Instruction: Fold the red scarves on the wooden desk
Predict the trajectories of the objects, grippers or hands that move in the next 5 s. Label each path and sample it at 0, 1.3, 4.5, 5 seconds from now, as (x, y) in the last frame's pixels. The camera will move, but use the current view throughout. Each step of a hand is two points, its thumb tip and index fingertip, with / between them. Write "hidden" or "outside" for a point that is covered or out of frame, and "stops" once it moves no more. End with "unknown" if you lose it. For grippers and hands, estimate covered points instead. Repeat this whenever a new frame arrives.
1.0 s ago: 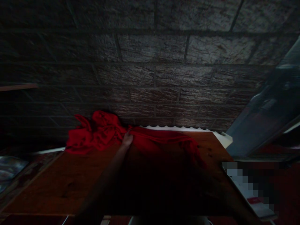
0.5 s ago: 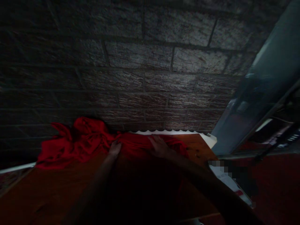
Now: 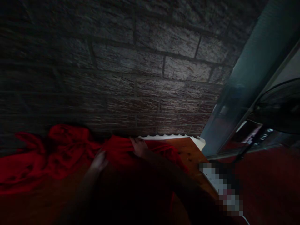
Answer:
red scarf: (134, 157) (136, 164) (151, 158) (153, 155)
right hand: (131, 151)/(130, 137) (151, 159)/(146, 147) (172, 144)/(171, 143) (171, 141)/(173, 144)

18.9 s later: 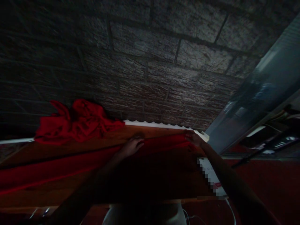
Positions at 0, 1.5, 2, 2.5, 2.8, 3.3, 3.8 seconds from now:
left hand: (144, 144)/(145, 141) (148, 141)/(150, 139) (154, 151)/(155, 142) (152, 151)/(157, 147) (154, 152)/(156, 145) (149, 143)/(150, 142) (148, 142)/(148, 144)

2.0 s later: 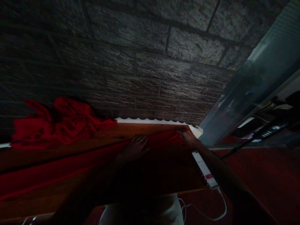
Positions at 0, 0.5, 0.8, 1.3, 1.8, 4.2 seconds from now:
left hand: (148, 149)/(148, 139) (146, 149)/(151, 144) (148, 149)/(150, 142) (142, 140)/(144, 139) (141, 139)/(142, 141) (137, 140)/(140, 140)

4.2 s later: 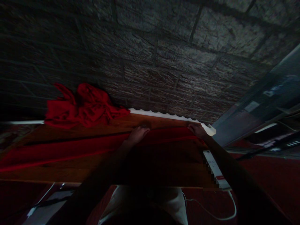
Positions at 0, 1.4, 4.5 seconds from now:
red scarf: (117, 141) (129, 143) (165, 123)
left hand: (149, 131)/(151, 132) (80, 152)/(86, 139) (113, 113)/(110, 116)
right hand: (188, 127)/(187, 127) (166, 144)/(159, 134) (227, 120)/(222, 126)

